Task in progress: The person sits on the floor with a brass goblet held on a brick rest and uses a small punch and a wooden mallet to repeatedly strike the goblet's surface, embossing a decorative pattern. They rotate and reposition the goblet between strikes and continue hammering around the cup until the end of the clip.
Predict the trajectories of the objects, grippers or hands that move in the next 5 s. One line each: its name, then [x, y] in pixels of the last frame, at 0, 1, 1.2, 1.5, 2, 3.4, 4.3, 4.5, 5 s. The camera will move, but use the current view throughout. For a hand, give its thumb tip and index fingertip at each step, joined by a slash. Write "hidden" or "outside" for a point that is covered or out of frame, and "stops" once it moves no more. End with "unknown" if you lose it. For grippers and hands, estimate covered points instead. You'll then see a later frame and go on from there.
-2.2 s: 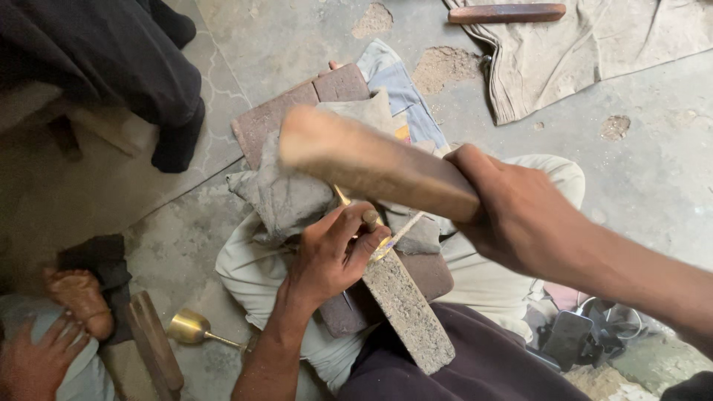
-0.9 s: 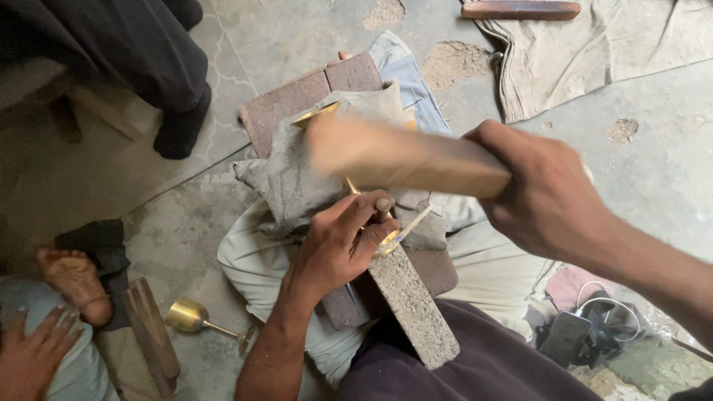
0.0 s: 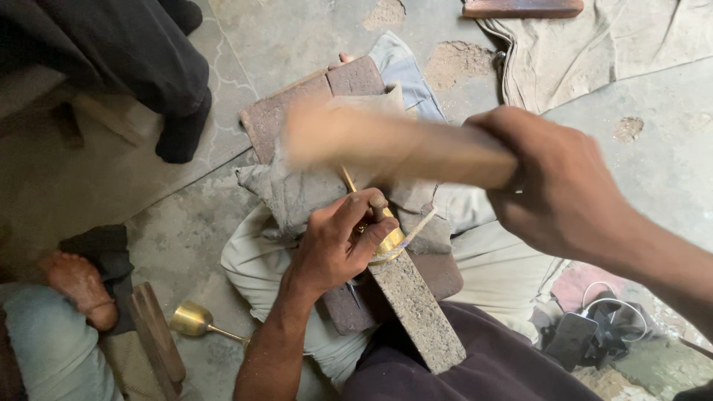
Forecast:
wooden mallet bar: [440, 153] [453, 138] [439, 140] [451, 158] [447, 164] [472, 164] [524, 164] [538, 177] [534, 105]
small metal punch: [378, 208] [388, 208] [385, 203] [390, 212] hidden hidden [403, 213] [397, 216] [383, 222]
left hand: [393, 225]/[383, 199] [399, 226]/[392, 198] [398, 221]/[391, 194] [402, 224]/[394, 193] [403, 223]/[398, 200] [408, 221]/[407, 193] [413, 233]/[407, 204] [415, 234]/[411, 212] [397, 234]/[387, 217]
right hand: [490, 184]/[470, 136] [494, 170]/[508, 145] [459, 171]/[459, 149] [490, 142]/[482, 132] [497, 145]/[485, 140] [527, 152]/[521, 149] [559, 180]/[547, 142] [565, 162]/[546, 150] [536, 202]/[548, 128]

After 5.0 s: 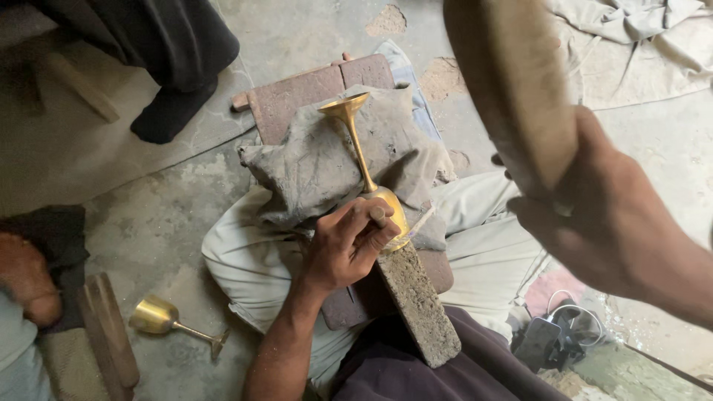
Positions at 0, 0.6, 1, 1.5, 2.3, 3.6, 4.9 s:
wooden mallet bar: [529, 117] [525, 183] [528, 201] [391, 167] [484, 153] [493, 171] [496, 144]
small metal punch: [379, 218] [344, 227] [322, 232] [297, 239] [376, 213] [368, 216] [372, 218]
left hand: [393, 230]/[383, 213] [396, 233]/[391, 212] [393, 233]/[391, 210] [311, 239]/[297, 226] [392, 218]/[376, 200] [384, 227]/[372, 203] [387, 227]/[377, 205]
right hand: [525, 206]/[539, 140] [560, 181]/[523, 144] [555, 196]/[521, 159] [370, 206]/[393, 166] [515, 175]/[500, 129] [536, 190]/[504, 145] [504, 170]/[503, 138]

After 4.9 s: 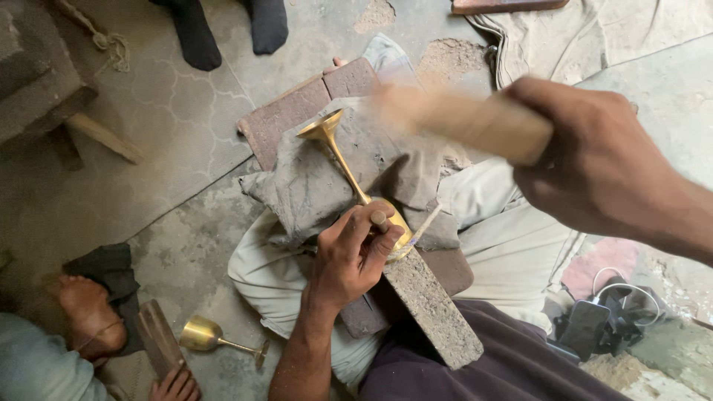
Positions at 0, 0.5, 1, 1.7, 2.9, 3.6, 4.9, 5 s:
wooden mallet bar: [501, 128] [530, 73] [496, 129] [526, 177] [522, 192] [466, 163] [405, 187] [404, 187]
left hand: [397, 231]/[384, 209] [398, 231]/[386, 208] [396, 233]/[383, 215] [396, 237]/[387, 223] [393, 246]/[377, 238] [404, 239]/[393, 219] [401, 246]/[397, 227] [402, 239]/[400, 225]
right hand: [514, 154]/[507, 121] [500, 143]/[486, 121] [509, 134]/[491, 98] [553, 165]/[530, 145] [499, 193]/[480, 170] [498, 199]/[489, 154] [460, 177]/[439, 151] [461, 181]/[430, 152]

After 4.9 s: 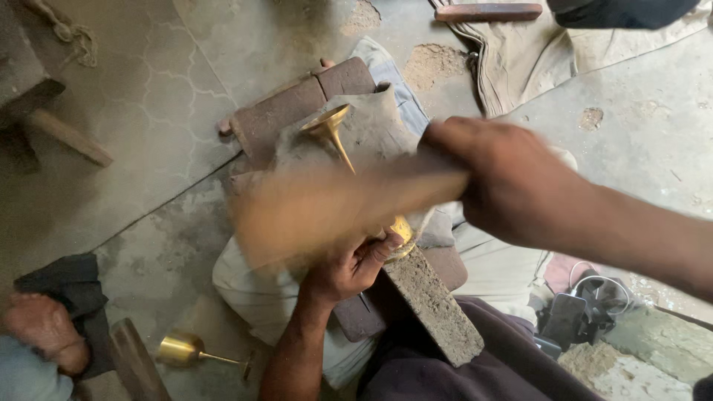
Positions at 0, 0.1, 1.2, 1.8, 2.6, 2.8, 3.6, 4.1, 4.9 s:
wooden mallet bar: [401, 187] [401, 187] [420, 196] [426, 176] [454, 139] [504, 169] [542, 108] [525, 105] [509, 120]
small metal punch: hidden hidden hidden [346, 235] [326, 251] [330, 239] [392, 189] [389, 209] [388, 209]
left hand: [396, 246]/[391, 227] [396, 240]/[393, 225] [392, 250]/[388, 227] [349, 234]/[342, 224] [344, 247]/[328, 236] [356, 236]/[329, 226] [409, 206]/[386, 174] [410, 216]/[385, 195] [405, 213]/[385, 198]
right hand: [454, 177]/[434, 151] [457, 180]/[427, 152] [456, 173]/[445, 162] [452, 207]/[448, 163] [444, 187]/[452, 164] [493, 206]/[503, 181] [530, 141]/[541, 93] [559, 96]/[539, 72] [564, 111]/[505, 85]

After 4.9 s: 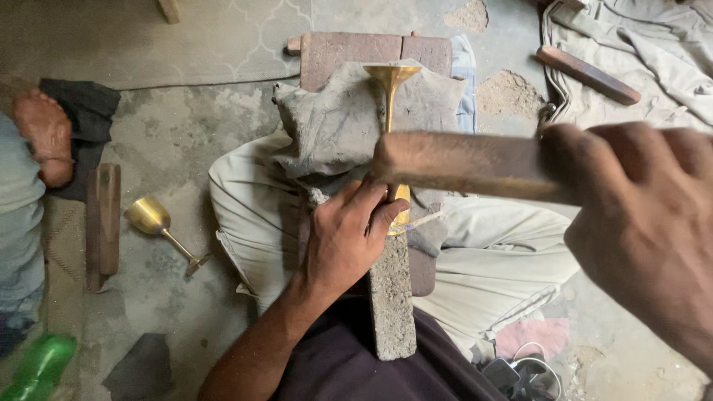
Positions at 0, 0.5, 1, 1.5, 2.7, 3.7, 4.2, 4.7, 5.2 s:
wooden mallet bar: [546, 170] [550, 176] [587, 157] [549, 163] [583, 163] [580, 192] [584, 163] [660, 182] [667, 113]
small metal punch: [392, 193] [393, 194] [392, 179] [401, 187] [394, 195] [415, 192] [427, 183] [384, 178] [413, 182]
left hand: [405, 205]/[395, 182] [406, 207]/[394, 182] [406, 203]/[396, 165] [413, 206]/[403, 177] [404, 214]/[394, 184] [416, 215]/[411, 180] [424, 209]/[418, 178] [406, 200]/[393, 175] [426, 205]/[417, 169]
right hand: [599, 190]/[561, 136] [584, 178]/[574, 141] [604, 161]/[606, 125] [601, 157]/[584, 121] [585, 178]/[569, 143] [605, 207]/[589, 182] [605, 212]/[626, 172] [652, 202]/[660, 168] [635, 181]/[670, 128]

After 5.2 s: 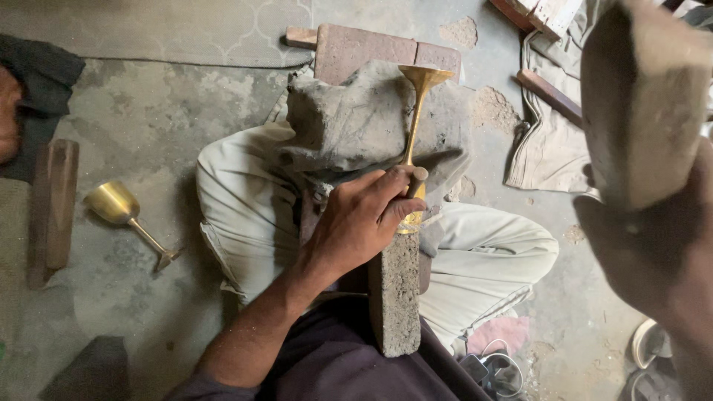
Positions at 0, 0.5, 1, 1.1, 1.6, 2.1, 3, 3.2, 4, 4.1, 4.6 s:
wooden mallet bar: [641, 139] [586, 153] [575, 185] [590, 185] [562, 162] [552, 172] [568, 180] [550, 147] [543, 144] [548, 174] [547, 175]
small metal punch: [414, 184] [411, 184] [414, 192] [389, 179] [396, 204] hidden hidden [400, 202] [398, 202] hidden hidden
left hand: [425, 207]/[420, 172] [421, 206]/[414, 172] [422, 206]/[412, 182] [409, 199]/[399, 185] [414, 214]/[405, 203] [418, 221]/[407, 194] [420, 225]/[415, 200] [417, 220]/[406, 204] [415, 222]/[405, 203] stops
right hand: [611, 195]/[643, 152] [597, 175]/[599, 137] [616, 188]/[595, 163] [616, 189]/[597, 162] [618, 171]/[579, 133] [617, 184]/[568, 137] [597, 175]/[556, 118] [590, 164]/[574, 108] [607, 160]/[577, 119] [606, 159]/[555, 128] [582, 154]/[557, 123]

